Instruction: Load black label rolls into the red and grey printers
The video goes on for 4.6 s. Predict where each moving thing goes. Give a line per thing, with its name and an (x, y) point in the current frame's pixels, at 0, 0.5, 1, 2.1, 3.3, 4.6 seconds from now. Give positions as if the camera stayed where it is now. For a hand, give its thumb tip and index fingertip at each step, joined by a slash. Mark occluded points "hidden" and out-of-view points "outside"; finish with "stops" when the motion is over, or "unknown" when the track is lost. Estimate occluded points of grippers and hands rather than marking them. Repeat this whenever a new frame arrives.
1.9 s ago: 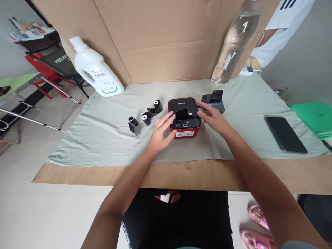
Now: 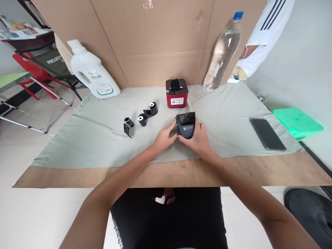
small grey printer: (186, 126) (183, 128) (185, 127) (186, 129) (183, 125) (178, 125)
black label roll: hidden hidden hidden hidden (185, 123) (172, 120)
left hand: (176, 134)/(177, 119) (172, 138)/(177, 126) (173, 137)/(177, 127) (173, 136)/(183, 131) (175, 142)/(181, 146) (170, 125)/(168, 118)
right hand: (180, 135)/(196, 116) (176, 140)/(191, 120) (178, 136)/(191, 119) (193, 120)/(187, 111) (187, 124)/(183, 122) (173, 121)/(171, 119)

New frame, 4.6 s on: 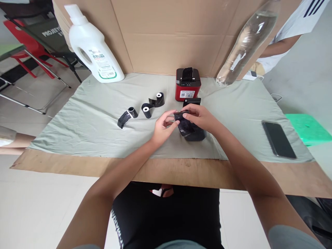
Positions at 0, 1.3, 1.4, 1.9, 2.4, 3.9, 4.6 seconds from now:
black label roll: (147, 110) (143, 110) (144, 110) (172, 114) (187, 130) hidden hidden
black label roll: (181, 116) hidden hidden (156, 109) stops
right hand: (183, 117)/(181, 114) (145, 110)/(149, 108) (145, 113)/(147, 110) (179, 117)/(174, 113) (193, 133)/(187, 127) (198, 120)/(197, 119) (198, 119)/(198, 109)

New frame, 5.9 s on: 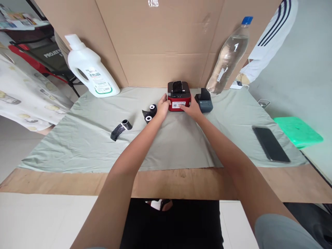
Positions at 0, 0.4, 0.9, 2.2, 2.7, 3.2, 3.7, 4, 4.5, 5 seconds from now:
red printer with black lid: (179, 96) (182, 104) (181, 134) (182, 131) (183, 132) (183, 131) (181, 128) stops
black label roll: hidden hidden hidden (180, 132) (180, 132) (179, 132) (163, 134) (159, 132) (152, 130) (158, 137)
left hand: (171, 104)/(170, 91) (171, 123)/(170, 100) (164, 158)/(166, 134) (173, 152)/(179, 143) (170, 153)/(176, 146) (165, 149)/(172, 144) (157, 139)/(158, 131) (156, 138)/(154, 127) (155, 137)/(150, 128) (162, 146)/(154, 126)
right hand: (180, 106)/(185, 93) (182, 118)/(190, 101) (182, 152)/(192, 131) (185, 123)/(182, 129) (184, 131)/(183, 133) (183, 131)/(182, 134) (167, 137)/(161, 136) (161, 136)/(158, 131) (157, 135)/(154, 128) (160, 135)/(153, 136)

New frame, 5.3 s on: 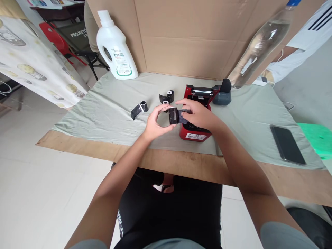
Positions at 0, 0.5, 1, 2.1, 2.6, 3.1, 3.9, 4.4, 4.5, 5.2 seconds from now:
black label roll: (165, 104) (165, 104) (165, 104) (165, 104) (165, 104) (165, 104) (165, 104) (149, 109) (158, 116) (198, 112)
black label roll: (174, 116) (174, 117) (174, 115) (171, 116) (169, 113) (152, 106) (152, 111) stops
left hand: (177, 126)/(168, 104) (176, 126)/(171, 107) (174, 123)/(174, 111) (172, 122)/(173, 109) (172, 122)/(168, 121) (142, 109)/(140, 106) (143, 110)/(141, 107) (138, 103)/(161, 110) (148, 104)/(166, 111) (190, 132)/(190, 127)
right hand: (183, 116)/(174, 105) (179, 115)/(173, 107) (172, 118)/(172, 112) (171, 113)/(167, 105) (169, 120)/(165, 107) (154, 110)/(151, 98) (163, 105)/(164, 103) (162, 118)/(156, 119) (170, 123)/(159, 123) (200, 110)/(193, 110)

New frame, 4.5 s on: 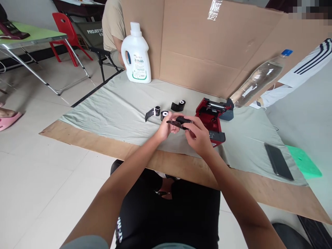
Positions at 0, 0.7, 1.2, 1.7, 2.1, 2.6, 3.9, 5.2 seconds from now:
red printer with black lid: (211, 123) (212, 126) (211, 125) (211, 128) (210, 129) (209, 130) (206, 101) (206, 101)
small grey printer: (228, 112) (228, 112) (228, 112) (228, 112) (228, 112) (228, 112) (228, 114) (208, 135)
black label roll: (181, 122) (209, 124) (209, 128) hidden hidden hidden hidden hidden
left hand: (173, 111)/(183, 119) (204, 141)/(203, 136) (204, 141)/(212, 131) (206, 143)/(218, 138) (205, 137)/(214, 125) (205, 141)/(200, 117) (198, 135)/(202, 127) (195, 132)/(195, 130)
right hand: (189, 130)/(180, 129) (211, 122)/(204, 121) (213, 121)/(209, 125) (221, 118)/(220, 119) (218, 129)/(215, 117) (216, 137)/(217, 122) (218, 120)/(238, 112) (197, 143)/(219, 128)

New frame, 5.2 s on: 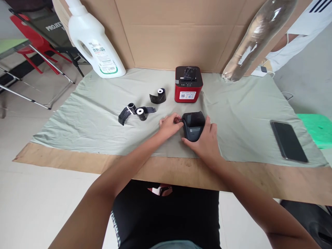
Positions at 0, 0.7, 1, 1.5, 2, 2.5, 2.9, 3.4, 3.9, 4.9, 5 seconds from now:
black label roll: hidden hidden (191, 119) (192, 118) (193, 117) (181, 109) (177, 109) (177, 109) (177, 105) (144, 98) (144, 98)
black label roll: (141, 113) (141, 113) (141, 113) (141, 113) (141, 113) (141, 113) (141, 113) (141, 113) (141, 113) (143, 110) (152, 109)
left hand: (181, 124)/(181, 121) (187, 119)/(189, 110) (181, 112)/(183, 107) (180, 114)/(181, 106) (178, 111)/(179, 106) (179, 115)/(178, 115) (177, 113)/(174, 108) (177, 112)/(175, 107) (174, 116)/(169, 114) (188, 147)/(185, 149) (184, 141)/(182, 143)
right hand: (183, 138)/(207, 115) (182, 139)/(207, 114) (184, 138)/(196, 121) (199, 116)/(199, 120) (197, 119)/(193, 116) (180, 114)/(181, 108) (178, 109)/(176, 107) (179, 110)/(177, 106) (178, 104)/(176, 101) (144, 113)/(140, 113) (152, 111)/(145, 111)

